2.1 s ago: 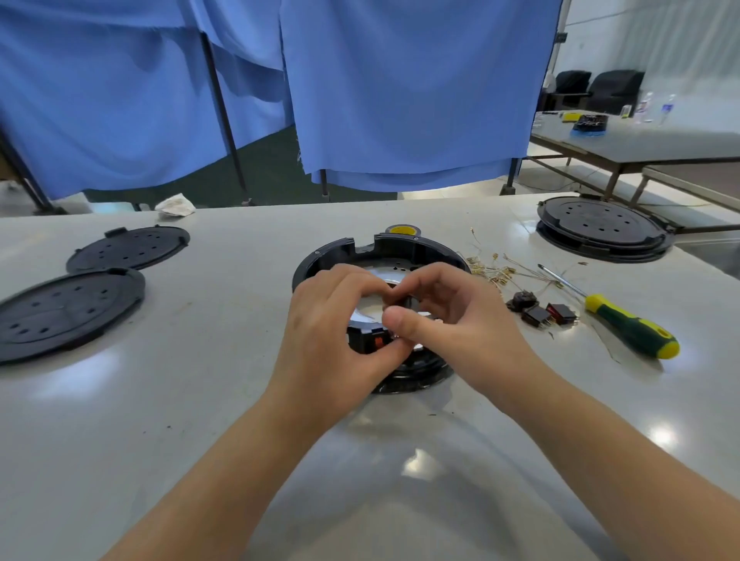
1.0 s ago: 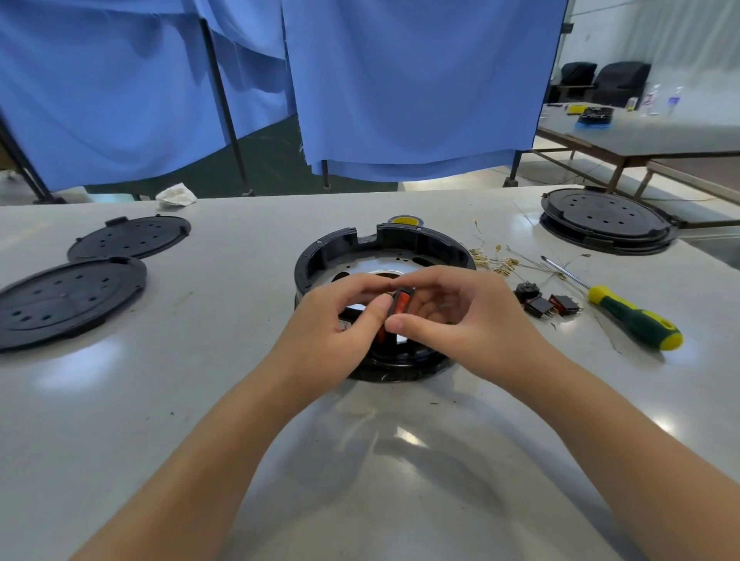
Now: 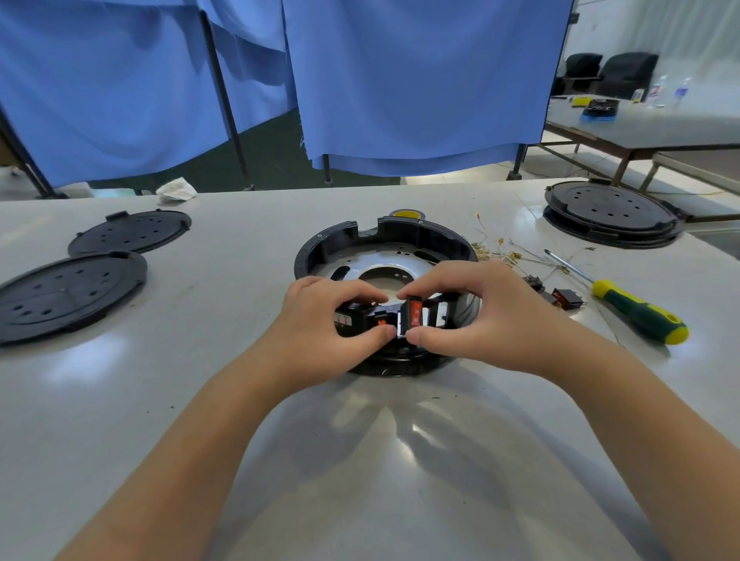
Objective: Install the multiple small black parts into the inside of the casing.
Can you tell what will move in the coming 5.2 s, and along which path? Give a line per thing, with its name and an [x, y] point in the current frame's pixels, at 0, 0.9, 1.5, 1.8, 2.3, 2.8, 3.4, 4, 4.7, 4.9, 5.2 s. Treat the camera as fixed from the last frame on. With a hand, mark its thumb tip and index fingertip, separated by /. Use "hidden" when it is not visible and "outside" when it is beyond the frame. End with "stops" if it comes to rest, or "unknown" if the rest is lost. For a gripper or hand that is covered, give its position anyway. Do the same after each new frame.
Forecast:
small black switch with red rocker: [412, 316] [402, 323] [419, 294] [419, 292] [422, 292] [414, 297] [409, 313] [399, 316] [409, 335] [409, 337] [399, 325]
left hand: [394, 326]/[396, 298] [392, 321]/[404, 300] [373, 333]/[394, 302] [384, 326]/[396, 303] [366, 310]/[395, 299] [355, 315]/[395, 302] [402, 316]/[402, 302] [389, 309]/[400, 287] [394, 329]/[404, 300] [396, 335]/[403, 300] [402, 333]/[405, 301]
right hand: [408, 332]/[393, 303] [397, 344]/[392, 310] [409, 308]/[413, 292] [409, 302]/[413, 292] [407, 289]/[406, 286] [411, 306]/[407, 291] [404, 326]/[406, 312] [394, 338]/[391, 298] [399, 363]/[412, 327] [404, 359]/[415, 331] [422, 337]/[418, 333]

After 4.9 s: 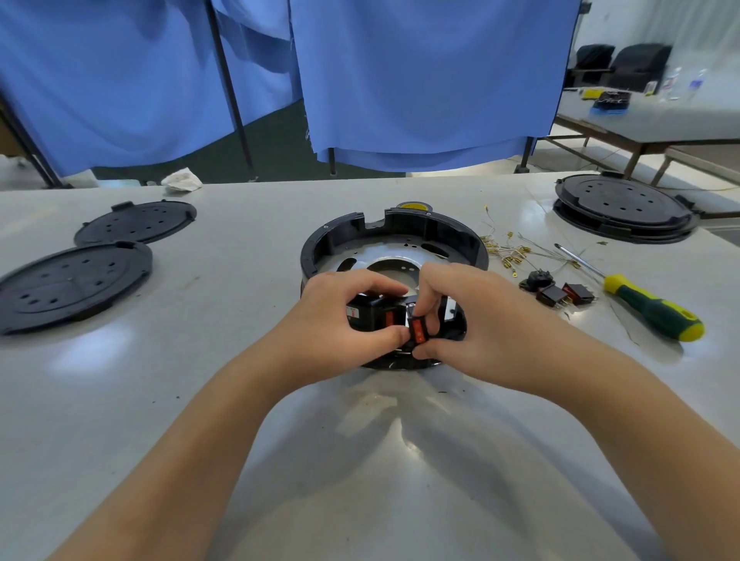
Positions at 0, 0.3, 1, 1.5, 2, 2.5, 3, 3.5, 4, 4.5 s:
small black switch with red rocker: [417, 330] [407, 318] [414, 320] [420, 325] [417, 319] [415, 320] [414, 328] [414, 323] stops
left hand: [404, 328]/[411, 292] [410, 326]/[414, 293] [401, 325]/[411, 294] [412, 336]/[415, 297] [417, 337]/[415, 296] [413, 338]/[416, 298] [411, 325]/[419, 301] [406, 319]/[420, 301] [406, 320]/[419, 299] [400, 312]/[419, 294]
right hand: [412, 352]/[424, 323] [430, 330]/[427, 326] [406, 346]/[422, 326] [423, 335]/[447, 337] [411, 335]/[432, 338] [406, 334]/[432, 339] [414, 314]/[420, 325] [417, 307]/[415, 284] [413, 304]/[412, 298] [417, 304]/[413, 297]

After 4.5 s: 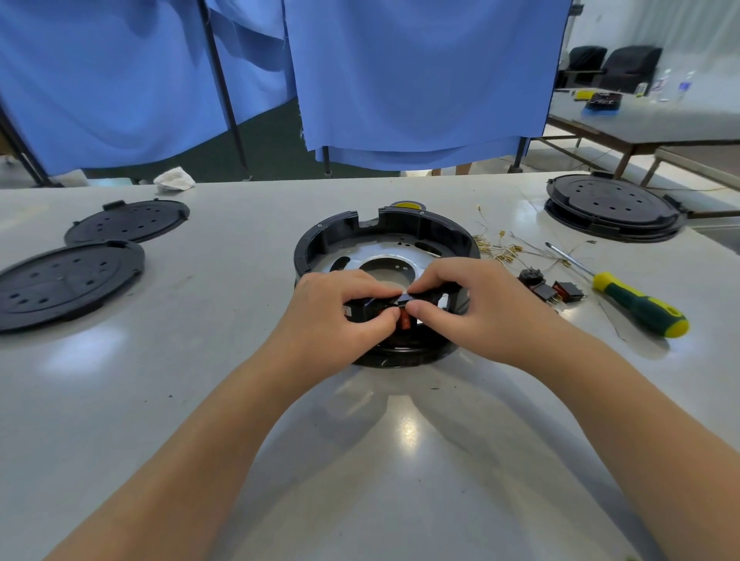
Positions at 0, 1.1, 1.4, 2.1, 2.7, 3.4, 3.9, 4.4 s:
small black switch with red rocker: [406, 318] [404, 316] [404, 317] [397, 317] hidden hidden hidden [381, 313]
small black switch with red rocker: [545, 291] [545, 291] [545, 291] [545, 291] [545, 291] [541, 284] [487, 251] [459, 248]
left hand: [392, 310]/[411, 292] [395, 316]/[404, 294] [398, 312]/[408, 296] [390, 301]/[403, 300] [396, 309]/[402, 302] [397, 309]/[400, 304] [398, 312]/[403, 303] [413, 315]/[406, 286]
right hand: [409, 302]/[405, 296] [414, 321]/[409, 302] [408, 315]/[407, 300] [404, 300]/[404, 289] [407, 301]/[410, 296] [537, 294]/[542, 283] [484, 238]/[471, 235] [468, 243]/[449, 230]

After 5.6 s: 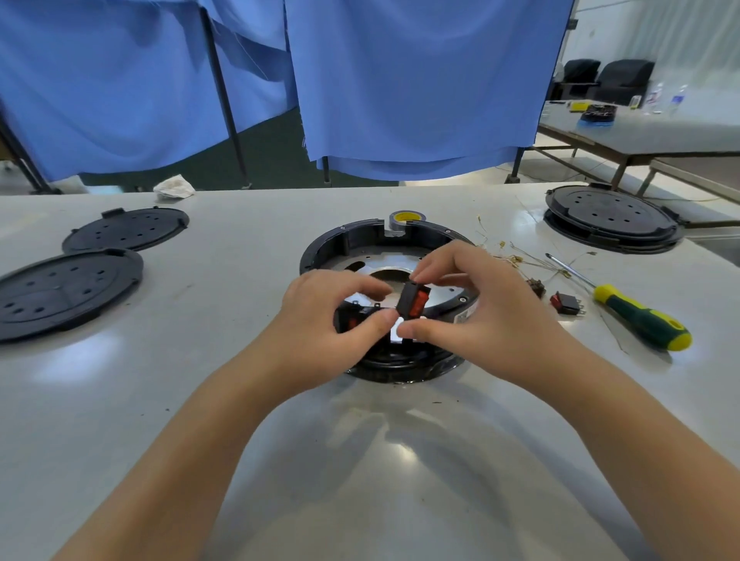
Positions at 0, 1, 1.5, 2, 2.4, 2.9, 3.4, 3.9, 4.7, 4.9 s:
small black switch with red rocker: [413, 300] [412, 333] [413, 335] [411, 331] stops
left hand: [394, 306]/[399, 290] [402, 323]/[415, 297] [405, 323]/[416, 296] [405, 323]/[416, 297] [407, 328]/[413, 299] [406, 334]/[412, 297] [411, 341]/[409, 298] [400, 315]/[413, 295] [403, 332]/[407, 299] [403, 335]/[405, 300]
right hand: [394, 327]/[415, 284] [401, 359]/[413, 321] [402, 364]/[414, 326] [398, 353]/[407, 319] [397, 353]/[410, 308] [409, 344]/[407, 307] [410, 340]/[407, 304] [412, 313]/[408, 307] [415, 332]/[410, 308] [414, 336]/[411, 306]

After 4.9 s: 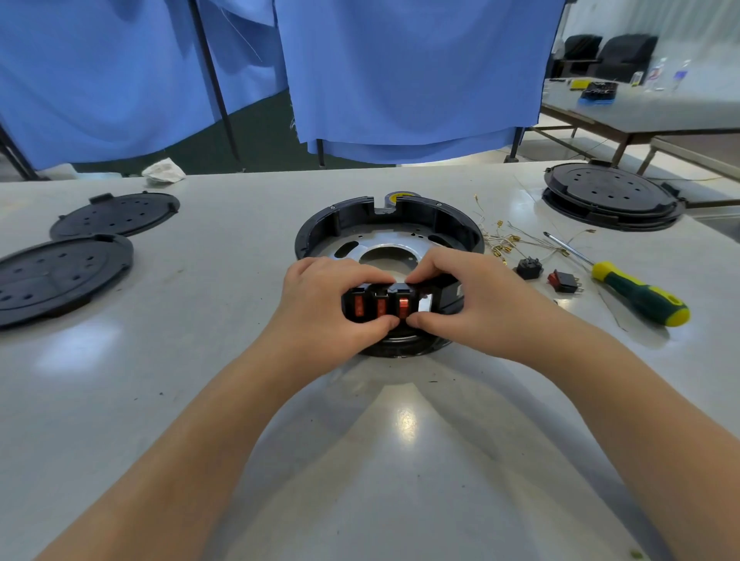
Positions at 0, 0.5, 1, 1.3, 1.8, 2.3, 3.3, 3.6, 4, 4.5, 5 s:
small black switch with red rocker: [563, 281] [563, 281] [563, 281] [563, 281] [550, 272] [472, 230] [406, 260] [404, 259] [401, 264] [405, 278] [428, 294]
left hand: [398, 314]/[400, 279] [394, 295]/[401, 283] [399, 286]/[406, 276] [390, 286]/[395, 274] [390, 270]/[392, 278] [404, 305]/[406, 279] [411, 287]/[408, 284] [406, 275]/[401, 263] [390, 262]/[410, 251] [389, 262]/[401, 270] [392, 287]/[406, 265]
right hand: [410, 316]/[406, 286] [411, 293]/[405, 286] [405, 287]/[403, 289] [440, 250]/[434, 259] [558, 286]/[551, 273] [456, 228]/[467, 203] [395, 281]/[394, 242] [391, 292]/[397, 242] [419, 263]/[402, 252] [417, 287]/[387, 257] [418, 320]/[432, 284]

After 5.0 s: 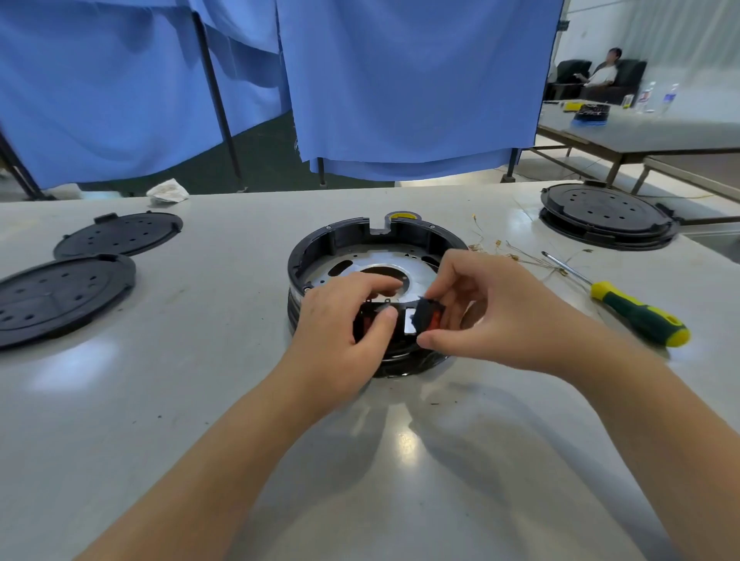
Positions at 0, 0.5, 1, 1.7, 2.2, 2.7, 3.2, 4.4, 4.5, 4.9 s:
small black switch with red rocker: [428, 317] [414, 335] [413, 332] [414, 332] [410, 328] stops
left hand: [393, 309]/[406, 287] [403, 325]/[408, 304] [402, 324]/[409, 303] [410, 325]/[408, 303] [401, 319]/[407, 302] [404, 316]/[409, 301] [402, 322]/[408, 301] [403, 309]/[409, 309] [404, 310]/[412, 311] [377, 318]/[378, 291]
right hand: [418, 341]/[432, 306] [403, 360]/[408, 326] [402, 350]/[407, 325] [404, 357]/[427, 326] [415, 328]/[402, 304] [409, 312]/[399, 298] [413, 319]/[401, 303] [407, 306]/[402, 312] [407, 306]/[402, 311] [412, 309]/[408, 301]

